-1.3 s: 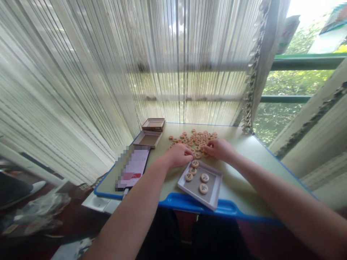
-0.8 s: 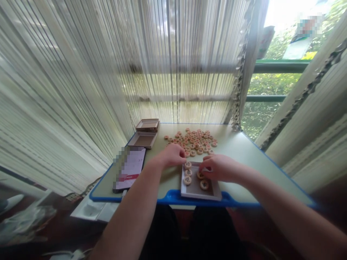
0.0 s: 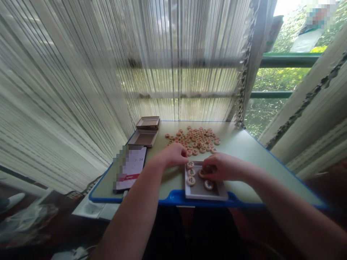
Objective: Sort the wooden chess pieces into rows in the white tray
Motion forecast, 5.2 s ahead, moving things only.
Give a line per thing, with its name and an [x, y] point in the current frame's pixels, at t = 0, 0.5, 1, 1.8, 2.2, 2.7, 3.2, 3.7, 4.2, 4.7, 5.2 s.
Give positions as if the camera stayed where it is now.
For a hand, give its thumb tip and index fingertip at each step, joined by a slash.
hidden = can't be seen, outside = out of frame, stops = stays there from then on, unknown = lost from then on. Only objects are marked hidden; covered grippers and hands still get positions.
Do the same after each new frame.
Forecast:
round wooden chess piece: [202, 173] [199, 175] [192, 173] [189, 168] stops
round wooden chess piece: [209, 185] [209, 185] [209, 185] [209, 185] [209, 185] [209, 184] [208, 183] [205, 180] [201, 180] [190, 178] [190, 177]
right hand: [207, 176]/[206, 175] [202, 178]/[200, 174] [194, 176]/[192, 169] [201, 176]/[198, 178] [199, 177]/[195, 178] [200, 185]/[198, 185] [211, 184]/[209, 180] [208, 185]/[203, 178] [205, 184]/[204, 182] [194, 183]/[193, 178] [197, 181]/[197, 180]

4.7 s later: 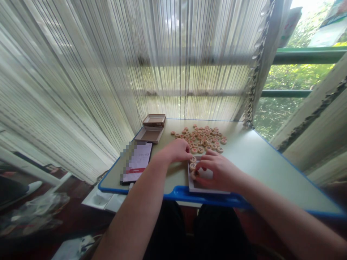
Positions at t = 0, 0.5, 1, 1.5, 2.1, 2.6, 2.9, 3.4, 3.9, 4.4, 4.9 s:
left hand: [191, 157]/[187, 159] [191, 157]/[187, 159] [191, 157]/[187, 159] [190, 156]/[187, 158] [190, 147]/[188, 149] [194, 136]/[195, 134] [205, 142]/[207, 141] [200, 134]/[202, 135] stops
right hand: [198, 179]/[197, 174] [202, 177]/[202, 176] [206, 181]/[197, 180] [211, 157]/[208, 160] [213, 154]/[211, 154] [218, 145]/[213, 144] [217, 139]/[214, 139] [223, 136]/[219, 136] [218, 137]/[213, 138] [220, 135]/[216, 135] [221, 136]/[216, 136]

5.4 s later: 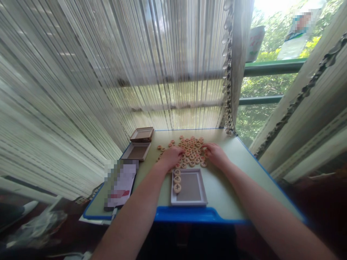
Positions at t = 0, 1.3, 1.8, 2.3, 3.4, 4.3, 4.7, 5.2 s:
round wooden chess piece: hidden hidden hidden hidden hidden [192, 186] [193, 187] [194, 194]
left hand: [182, 153]/[185, 153] [171, 158]/[175, 154] [170, 160]/[172, 161] [163, 153]/[165, 149] [161, 164]/[164, 162] [178, 195]/[174, 180] [181, 209]/[176, 172] [182, 211]/[176, 172]
right hand: [207, 148]/[201, 147] [193, 159]/[190, 159] [176, 162]/[175, 161] [173, 163]/[174, 165] [170, 166]/[169, 164] [191, 182]/[191, 181] [197, 182]/[194, 182] [198, 187]/[196, 192]

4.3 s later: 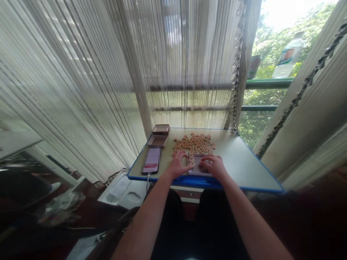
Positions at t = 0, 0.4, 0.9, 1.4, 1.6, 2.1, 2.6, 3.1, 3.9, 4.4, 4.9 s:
round wooden chess piece: [202, 164] [202, 165] [203, 169] [202, 170] [200, 170] [199, 171] [195, 170] [193, 170] stops
left hand: [192, 168]/[189, 158] [194, 177]/[190, 154] [195, 178]/[190, 154] [194, 176]/[191, 155] [194, 176]/[191, 156] [195, 176]/[191, 155] [195, 175]/[191, 156] [195, 175]/[191, 156] [193, 176]/[190, 155] [186, 149]/[184, 142] [175, 145]/[177, 145]
right hand: [201, 161]/[201, 161] [206, 161]/[203, 162] [206, 164]/[204, 168] [205, 164]/[203, 169] [203, 166]/[202, 170] [200, 169]/[200, 172] [198, 171]/[196, 172] [198, 172]/[194, 172] [198, 176]/[196, 174] [195, 150]/[194, 152] [184, 150]/[180, 150]

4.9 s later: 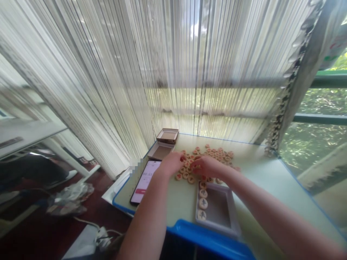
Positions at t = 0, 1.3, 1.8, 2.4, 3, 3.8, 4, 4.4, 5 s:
round wooden chess piece: hidden hidden [210, 161] [216, 162] [224, 207] [216, 208] [217, 208] [209, 214] [206, 211]
left hand: [184, 163]/[186, 162] [195, 160]/[191, 160] [206, 165]/[205, 165] [201, 159]/[203, 156] [201, 198]/[203, 193] [210, 228]/[209, 195] [210, 228]/[208, 191] [210, 227]/[208, 189] [210, 227]/[210, 195]
right hand: [195, 172]/[190, 171] [212, 168]/[209, 166] [212, 169]/[207, 165] [217, 168]/[217, 165] [222, 210]/[221, 206] [218, 212]/[219, 206] [219, 211]/[220, 206] [211, 219]/[212, 213] [209, 219]/[204, 209]

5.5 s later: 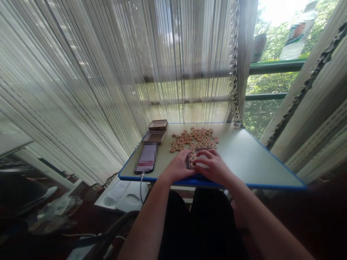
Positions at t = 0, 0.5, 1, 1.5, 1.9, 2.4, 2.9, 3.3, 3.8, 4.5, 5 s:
round wooden chess piece: hidden hidden hidden hidden hidden hidden hidden hidden [198, 138] [199, 149] [197, 151]
left hand: [198, 172]/[195, 153] [196, 170]/[194, 168] [196, 167]/[195, 160] [191, 157]/[190, 153] [190, 136]/[193, 135] [194, 137]/[196, 137] [192, 144]/[194, 143] [194, 143]/[196, 141] [197, 141]/[200, 138] [193, 141]/[194, 143] [194, 140]/[192, 144]
right hand: [197, 167]/[194, 163] [198, 167]/[197, 166] [197, 165]/[194, 160] [202, 159]/[197, 157] [205, 133]/[201, 131] [208, 137]/[207, 138] [200, 139]/[198, 140] [200, 141]/[198, 141] [199, 140]/[197, 137] [200, 151]/[199, 151] [199, 152]/[198, 152]

